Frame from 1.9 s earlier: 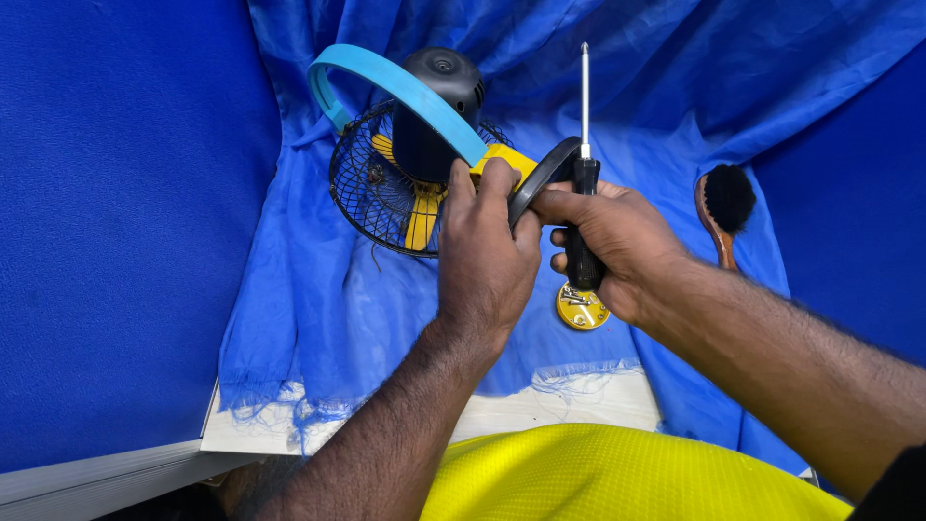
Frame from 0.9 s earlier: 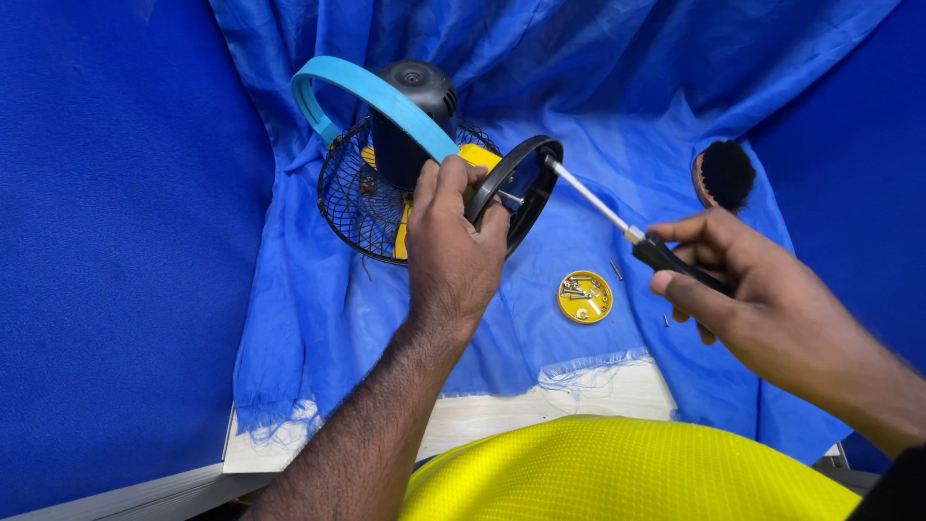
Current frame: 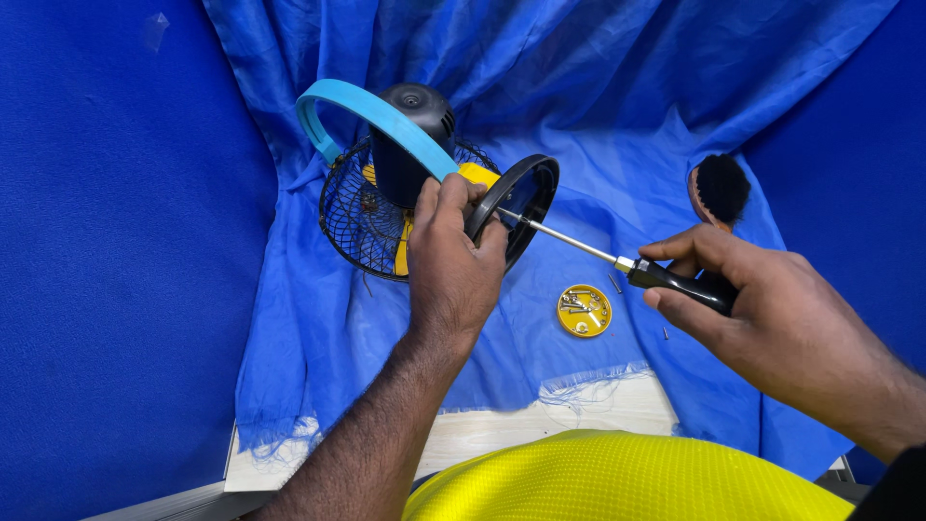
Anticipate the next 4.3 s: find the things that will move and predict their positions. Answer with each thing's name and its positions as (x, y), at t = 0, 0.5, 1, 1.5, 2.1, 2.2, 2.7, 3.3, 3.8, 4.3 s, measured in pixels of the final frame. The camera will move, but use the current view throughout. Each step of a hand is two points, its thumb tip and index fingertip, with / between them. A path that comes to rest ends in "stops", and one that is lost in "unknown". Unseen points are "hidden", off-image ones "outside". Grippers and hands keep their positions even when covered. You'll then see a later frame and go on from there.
right hand: (648, 301)/(655, 268) (659, 278)/(652, 294) (656, 308)/(653, 291) (666, 286)/(671, 316) (664, 278)/(665, 303) (669, 264)/(668, 291) (668, 274)/(666, 290) (666, 299)/(666, 300) (658, 298)/(669, 294) (654, 304)/(652, 293)

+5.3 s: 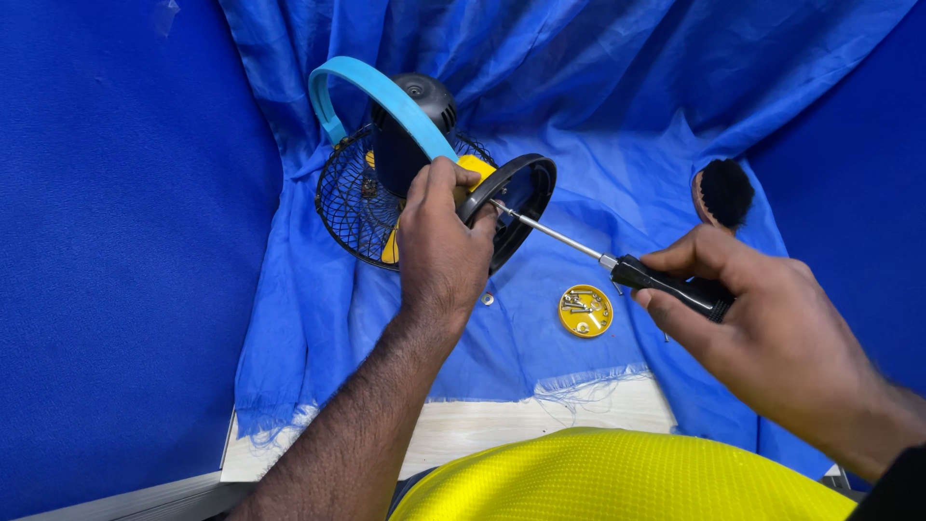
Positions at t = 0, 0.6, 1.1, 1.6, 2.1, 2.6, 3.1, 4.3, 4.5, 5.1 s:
black-handled screwdriver: (624, 269) (620, 271) (623, 273) (608, 276) (609, 283) (605, 284) (608, 276) (602, 273) stops
left hand: (491, 208)/(468, 179) (487, 207)/(465, 176) (490, 205)/(466, 173) (487, 206)/(462, 174) (486, 211)/(460, 174) (488, 211)/(454, 152) (487, 213)/(462, 160) (487, 203)/(469, 158) stops
right hand: (655, 302)/(660, 285) (634, 310)/(637, 290) (652, 294)/(656, 304) (644, 295)/(637, 312) (641, 292)/(625, 308) (645, 289)/(635, 305) (635, 299)/(645, 291) (635, 296)/(640, 287) (627, 301)/(637, 276) (614, 310)/(618, 280)

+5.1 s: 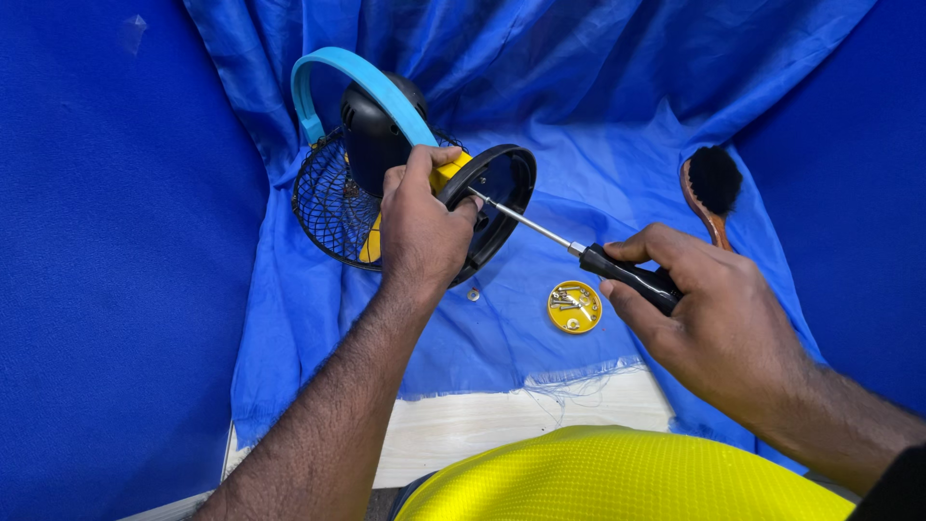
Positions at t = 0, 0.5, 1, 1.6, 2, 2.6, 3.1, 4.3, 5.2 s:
black-handled screwdriver: (592, 258) (593, 227) (593, 230) (595, 230) (590, 233) (590, 238) (590, 233) (588, 227) (585, 238)
left hand: (478, 203)/(453, 154) (467, 183)/(436, 138) (468, 183)/(444, 136) (468, 183)/(445, 137) (466, 185)/(444, 140) (467, 188)/(445, 143) (466, 185)/(442, 140) (466, 180)/(441, 135) (464, 189)/(443, 146)
right hand: (602, 298)/(604, 269) (636, 248)/(637, 249) (627, 217)/(610, 228) (630, 224)/(610, 233) (611, 260)/(607, 237) (615, 269)/(623, 243) (618, 269)/(623, 241) (622, 266)/(626, 237) (612, 254)/(607, 244)

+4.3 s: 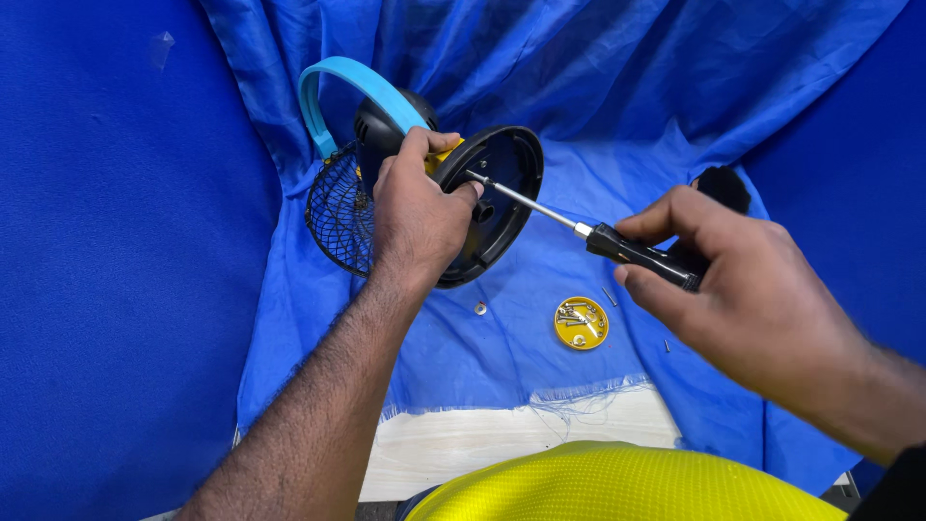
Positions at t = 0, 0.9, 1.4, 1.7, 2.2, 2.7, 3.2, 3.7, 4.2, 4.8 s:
right hand: (633, 279)/(638, 249) (623, 266)/(618, 256) (620, 274)/(626, 242) (638, 229)/(616, 236) (626, 246)/(616, 252) (622, 273)/(622, 244) (626, 264)/(610, 253) (633, 238)/(612, 256) (617, 264)/(638, 242) (623, 269)/(639, 250)

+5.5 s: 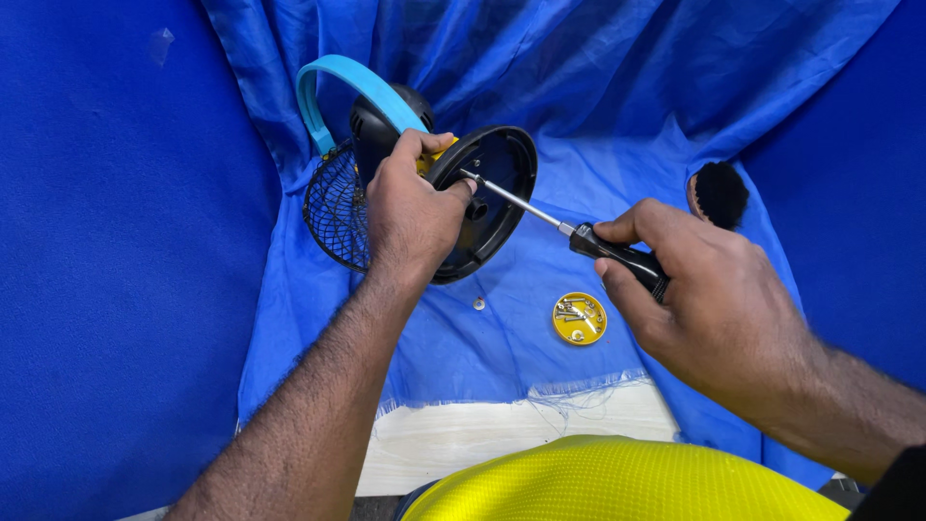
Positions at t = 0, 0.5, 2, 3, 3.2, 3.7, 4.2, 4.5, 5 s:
right hand: (615, 265)/(623, 252) (607, 270)/(608, 242) (612, 270)/(603, 242) (626, 221)/(613, 240) (621, 254)/(628, 244) (621, 236)/(607, 253) (620, 222)/(608, 242) (618, 249)/(613, 238) (618, 235)/(594, 249)

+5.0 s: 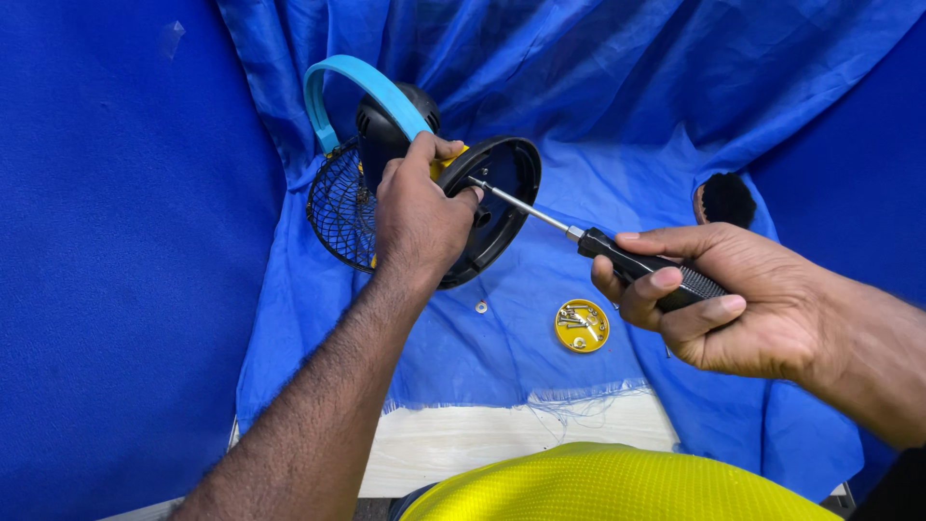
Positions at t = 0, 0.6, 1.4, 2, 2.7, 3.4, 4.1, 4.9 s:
black-handled screwdriver: (593, 243) (591, 235) (592, 224) stops
left hand: (477, 194)/(456, 152) (476, 187)/(454, 143) (474, 178)/(452, 137) (473, 183)/(453, 142) (471, 182)/(451, 143) (473, 172)/(450, 133) (469, 176)/(446, 138) (472, 181)/(448, 140)
right hand: (626, 236)/(601, 249) (635, 230)/(616, 243) (639, 220)/(621, 238) (623, 234)/(602, 237) (630, 227)/(621, 250) (623, 235)/(616, 252) (619, 221)/(611, 246) (631, 225)/(612, 228)

